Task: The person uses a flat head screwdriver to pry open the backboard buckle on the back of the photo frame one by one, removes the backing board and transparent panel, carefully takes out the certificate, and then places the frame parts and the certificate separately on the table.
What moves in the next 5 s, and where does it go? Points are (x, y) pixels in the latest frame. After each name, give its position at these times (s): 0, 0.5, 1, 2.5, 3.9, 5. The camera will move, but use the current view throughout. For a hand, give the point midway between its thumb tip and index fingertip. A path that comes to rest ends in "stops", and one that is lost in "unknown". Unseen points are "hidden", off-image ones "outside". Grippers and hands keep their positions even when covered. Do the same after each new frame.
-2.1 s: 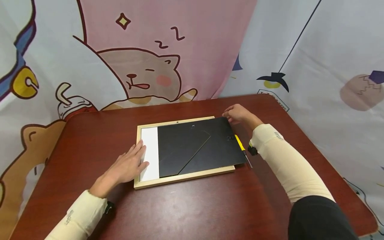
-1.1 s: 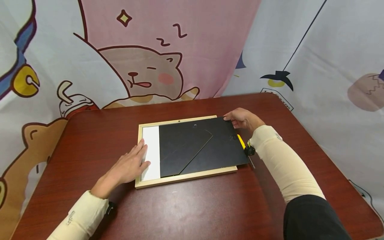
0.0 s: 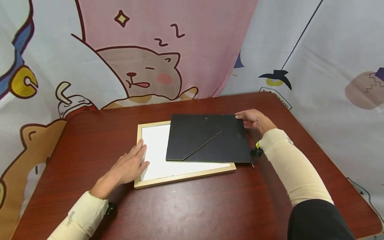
black backing board: (208, 137) (212, 134) (215, 134) (215, 135) (232, 119) (248, 117)
right hand: (240, 115) (248, 117) (253, 121) (248, 153) (262, 140) (269, 139)

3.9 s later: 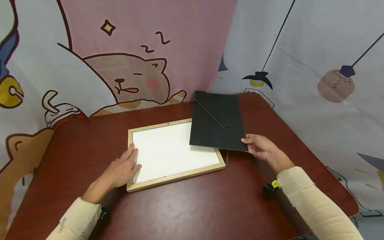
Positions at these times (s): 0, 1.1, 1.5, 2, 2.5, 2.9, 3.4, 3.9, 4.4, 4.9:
black backing board: (218, 119) (232, 116) (236, 114) (238, 111) (238, 108) (235, 108) (234, 107) stops
right hand: (247, 137) (253, 136) (249, 133) (240, 130) (237, 125) (231, 120) (230, 119) (233, 123) stops

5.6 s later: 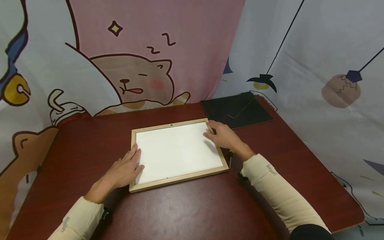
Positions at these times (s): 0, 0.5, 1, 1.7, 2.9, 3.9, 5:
wooden photo frame: (177, 154) (177, 154) (175, 159) (174, 168) stops
red-bordered certificate: (177, 153) (177, 153) (175, 159) (174, 168) (174, 168) (174, 167) (175, 151)
right hand: (210, 128) (204, 141) (203, 147) (204, 155) (203, 139) (205, 134) (211, 125)

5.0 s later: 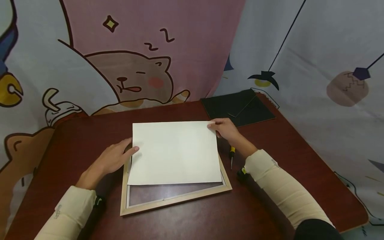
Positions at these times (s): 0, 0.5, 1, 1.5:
red-bordered certificate: (175, 151) (172, 139) (171, 125) (167, 92)
left hand: (137, 142) (136, 141) (142, 154) (141, 155)
right hand: (212, 124) (214, 119) (217, 115) (218, 107)

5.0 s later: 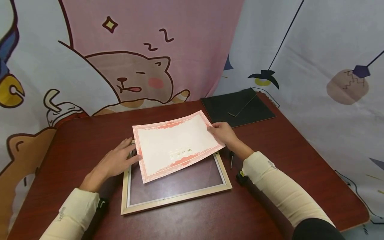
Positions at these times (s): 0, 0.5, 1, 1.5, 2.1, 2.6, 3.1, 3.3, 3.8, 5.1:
red-bordered certificate: (178, 145) (182, 136) (182, 132) (183, 134) (185, 136) (187, 137) (185, 139) (185, 138) (184, 144) (185, 135)
left hand: (144, 149) (142, 151) (142, 152) (138, 148) stops
right hand: (213, 128) (219, 127) (220, 127) (218, 122) (221, 122) (226, 122) (228, 123) (229, 124) (222, 126) (224, 128)

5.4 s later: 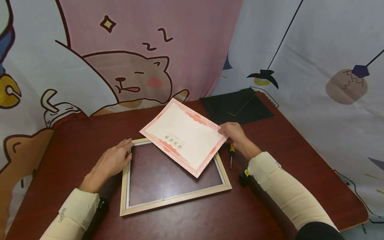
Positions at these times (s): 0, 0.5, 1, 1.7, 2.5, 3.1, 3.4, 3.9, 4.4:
red-bordered certificate: (184, 135) (189, 137) (191, 139) (194, 138) (198, 142) (201, 148) (200, 149) (200, 148) (197, 156)

